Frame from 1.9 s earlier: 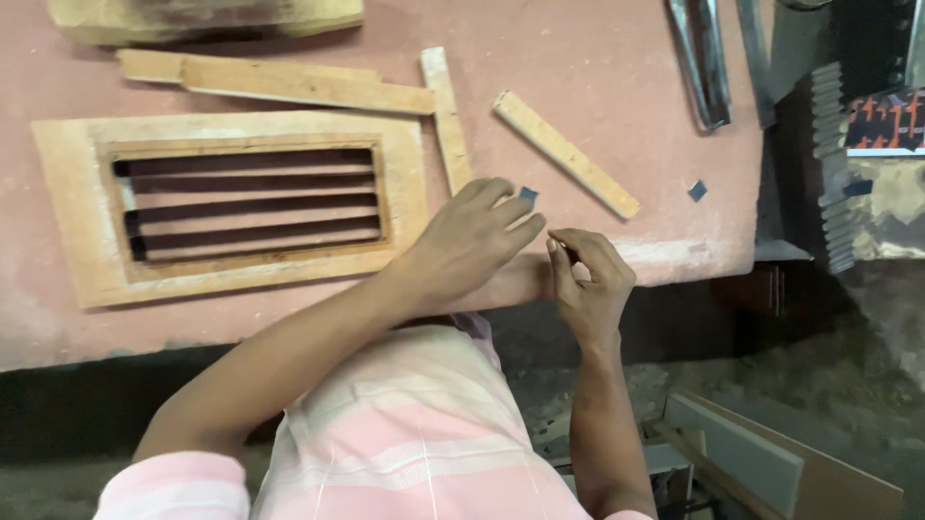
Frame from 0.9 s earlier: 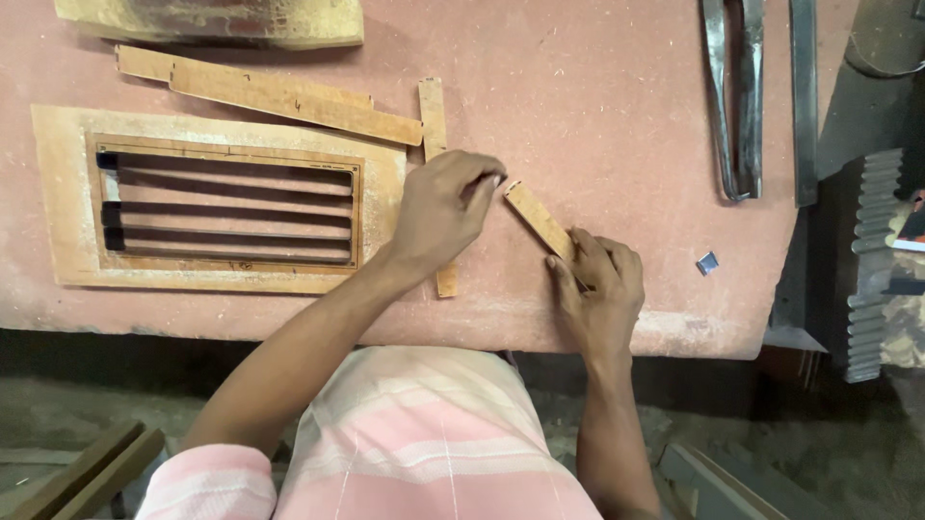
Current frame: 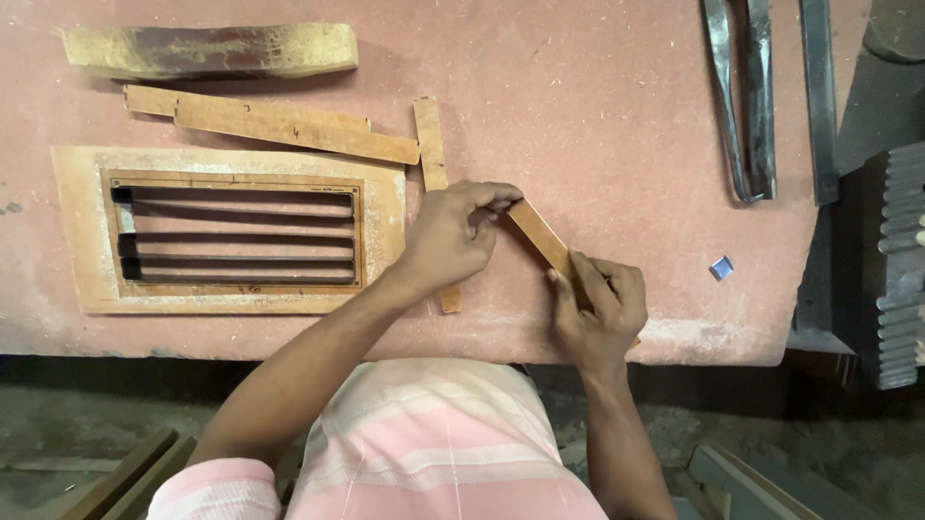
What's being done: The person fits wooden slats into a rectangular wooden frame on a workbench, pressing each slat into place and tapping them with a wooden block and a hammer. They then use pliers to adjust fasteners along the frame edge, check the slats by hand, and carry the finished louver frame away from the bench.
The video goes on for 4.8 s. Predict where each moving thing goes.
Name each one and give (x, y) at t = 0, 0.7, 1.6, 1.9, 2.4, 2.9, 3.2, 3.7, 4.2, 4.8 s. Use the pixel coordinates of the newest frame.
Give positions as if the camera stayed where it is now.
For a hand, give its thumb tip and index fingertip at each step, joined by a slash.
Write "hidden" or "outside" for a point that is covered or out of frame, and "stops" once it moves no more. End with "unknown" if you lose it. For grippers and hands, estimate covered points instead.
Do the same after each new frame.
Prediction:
wooden slat marked 2: (569, 270) (517, 328) (312, 282) (227, 257) (201, 222) (210, 229) (210, 229) (222, 223) stops
small dark metal square: (503, 205) (471, 253) (138, 200) hidden hidden hidden hidden hidden hidden hidden
left hand: (487, 223)/(515, 190) (454, 265)/(465, 246) (115, 211)/(115, 199) (137, 207)/(142, 202) (138, 214)/(148, 208) (152, 228)/(152, 204) (143, 227)/(158, 209) (145, 224)/(158, 217) (150, 224)/(157, 210) (161, 239)/(133, 194)
right hand: (556, 270)/(576, 251) (520, 328)/(534, 315) (350, 282)/(325, 258) (261, 252)/(223, 227) (219, 227)/(191, 202) (231, 232)/(200, 209) (310, 241)/(283, 202) (370, 230)/(336, 205) (349, 228)/(343, 204) (357, 229)/(351, 217)

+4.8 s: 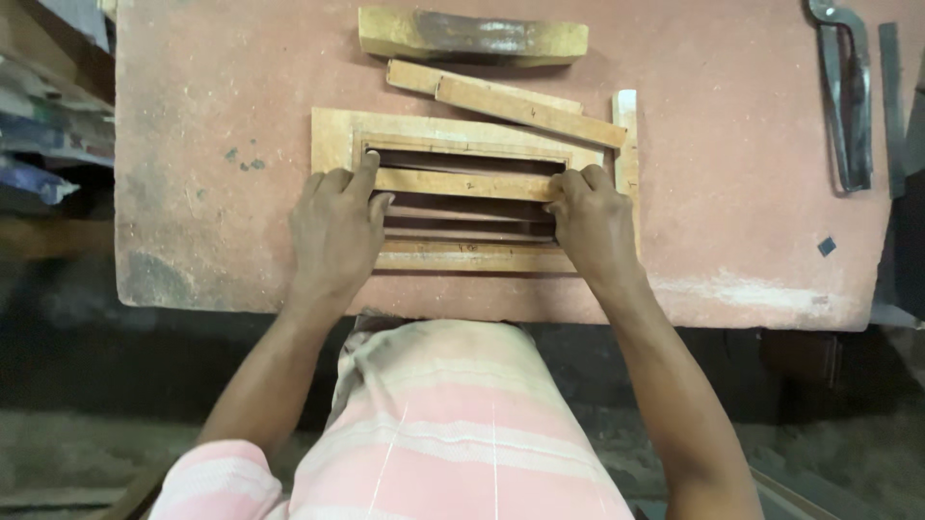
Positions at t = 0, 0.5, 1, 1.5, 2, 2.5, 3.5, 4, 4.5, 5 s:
dark-stained wooden block: (473, 36) (473, 36) (486, 38) (685, 137) (580, 294) (705, 247) (717, 203) stops
small dark metal square: (827, 246) (827, 246) (827, 246) (827, 246) (827, 246) (827, 246) (561, 206) (555, 200) hidden hidden
left hand: (386, 200)/(371, 156) (524, 199)/(535, 178) (519, 198)/(526, 180) (526, 202)/(525, 182) (523, 202)/(523, 190) (519, 205)/(520, 191) (511, 209)/(521, 195) (523, 211)/(525, 197) (524, 206)/(535, 183) (476, 200)/(491, 167)
right hand: (552, 201)/(558, 188) (566, 194)/(558, 178) (525, 62)/outside (650, 240)/(635, 204) (564, 320)/(604, 274) (671, 267)/(725, 232) (577, 200)/(578, 194) (571, 198)/(567, 190) (567, 200)/(562, 189) (696, 204)/(734, 204)

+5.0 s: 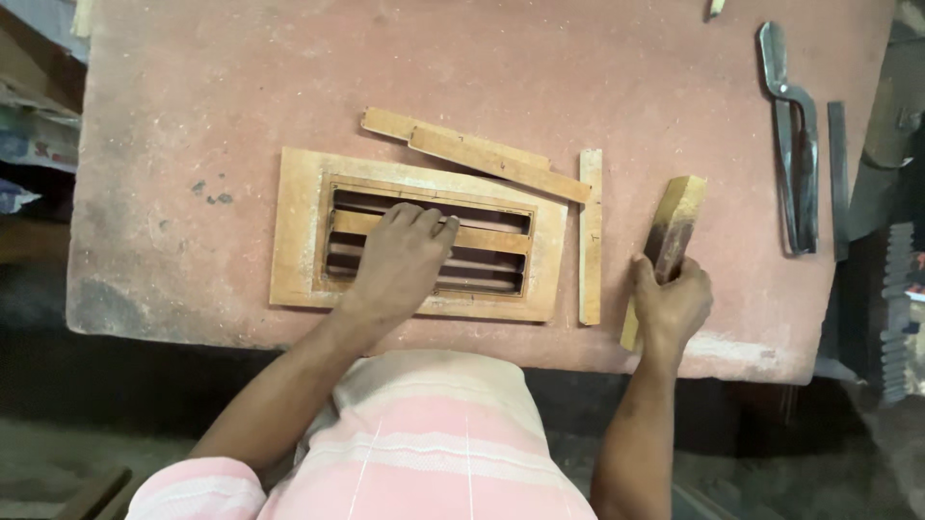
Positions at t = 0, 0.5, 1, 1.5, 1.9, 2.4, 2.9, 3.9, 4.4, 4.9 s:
wooden slat marked 1: (590, 238) (590, 238) (590, 238) (590, 238) (590, 238) (590, 238) (590, 238) (590, 238) (590, 265) (609, 256)
wooden slat marked 4: (499, 165) (499, 165) (499, 165) (499, 165) (499, 165) (499, 165) (499, 165) (492, 144) (574, 42) (574, 42)
dark-stained wooden block: (663, 260) (646, 270) (608, 262) (487, 266) (260, 212) (575, 234) (673, 284) (663, 283) stops
left hand: (435, 245)/(451, 214) (436, 241)/(446, 213) (442, 237)/(451, 208) (350, 306)/(348, 271) (341, 306)/(335, 277) (330, 313)/(333, 281) (360, 320)/(369, 223) (366, 312)/(373, 226) (383, 314)/(374, 226) (378, 313)/(364, 212)
right hand: (650, 256)/(685, 260) (595, 249)/(609, 232) (572, 250)/(579, 238) (497, 256)/(501, 218) (298, 191)/(296, 162) (609, 172)/(605, 163) (659, 226)/(689, 208) (537, 174)/(548, 147) (589, 195)/(604, 196) (589, 206)/(608, 190)

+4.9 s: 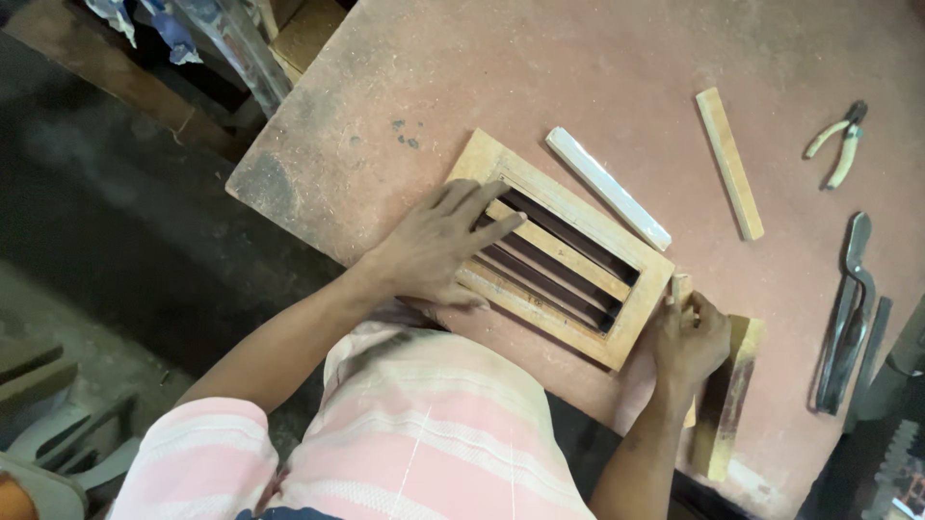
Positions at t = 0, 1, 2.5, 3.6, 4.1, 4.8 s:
wooden slat marked 1: (685, 347) (602, 219) (596, 193) (620, 198) (584, 224) (591, 239)
left hand: (480, 306)/(520, 216) (482, 308)/(520, 227) (497, 298)/(521, 215) (473, 202)/(494, 140) (486, 205)/(504, 150) (498, 189)/(506, 179)
right hand: (671, 297)/(693, 292) (578, 198)/(574, 163) (563, 169)/(563, 119) (534, 202)/(522, 185) (521, 208)/(520, 196) (514, 208)/(522, 185)

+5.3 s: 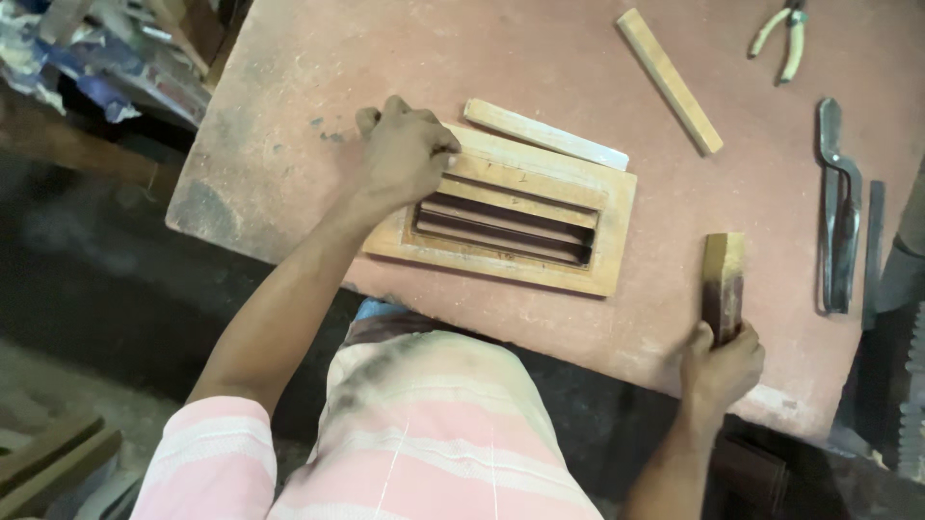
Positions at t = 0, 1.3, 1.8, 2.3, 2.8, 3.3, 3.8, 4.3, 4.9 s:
dark-stained wooden block: (721, 311) (608, 274) (540, 244) (654, 255) (660, 270) (664, 277) stops
left hand: (453, 160)/(458, 152) (537, 196)/(532, 176) (398, 214)/(398, 184) (334, 257)/(325, 230) (382, 211)/(391, 193) (311, 328)/(303, 336) (265, 341)/(271, 352) (278, 326)/(306, 301) (357, 396)/(332, 385)
right hand: (700, 322)/(751, 317) (587, 318)/(623, 274) (537, 296)/(565, 244) (646, 288)/(675, 271) (654, 272)/(685, 265) (422, 366)/(431, 377) (460, 401)/(437, 396) (604, 170)/(614, 156) (687, 104)/(684, 98)

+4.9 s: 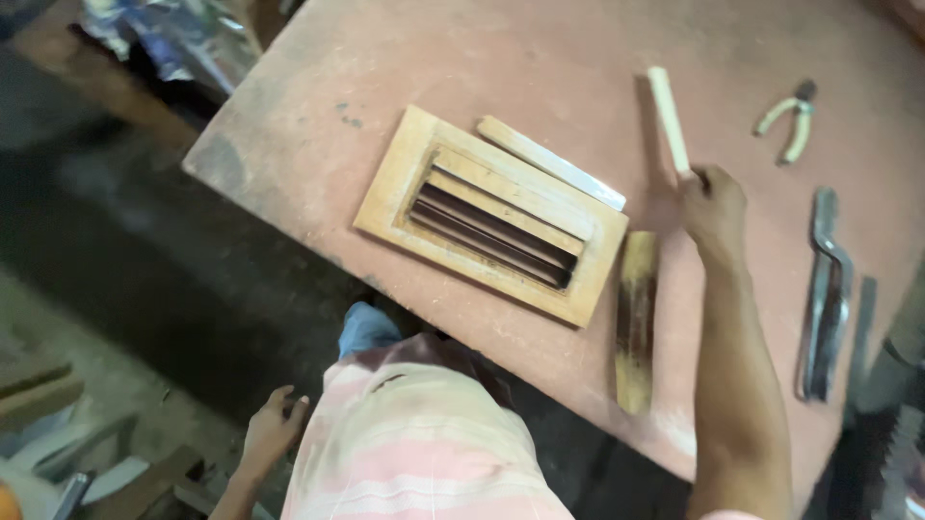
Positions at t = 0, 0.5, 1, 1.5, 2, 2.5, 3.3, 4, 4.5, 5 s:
wooden slat marked 4: (672, 133) (619, 254) (538, 372) (622, 173) (615, 153) stops
wooden slat marked 3: (552, 163) (552, 163) (552, 163) (552, 163) (545, 137) (519, 227) (519, 221) (507, 234) (497, 236) (470, 227)
dark-stained wooden block: (636, 321) (636, 321) (636, 321) (636, 321) (636, 321) (636, 321) (636, 321) (636, 321) (636, 321) (629, 338)
left hand: (316, 385)/(296, 370) (443, 413)/(442, 363) (549, 426)/(536, 334) (391, 408)/(450, 277) (368, 290)/(368, 245) (399, 266)/(399, 202) (413, 264)/(428, 175) (408, 268)/(432, 204) (407, 259)/(417, 189) (547, 280)/(591, 219)
right hand: (686, 165)/(685, 160) (653, 294)/(617, 288) (567, 416)/(536, 404) (613, 188)/(623, 183) (538, 130)/(539, 111) (508, 220)/(512, 196) (484, 218)/(473, 196) (467, 230)/(468, 206) (491, 261)/(504, 238) (618, 361)/(612, 363)

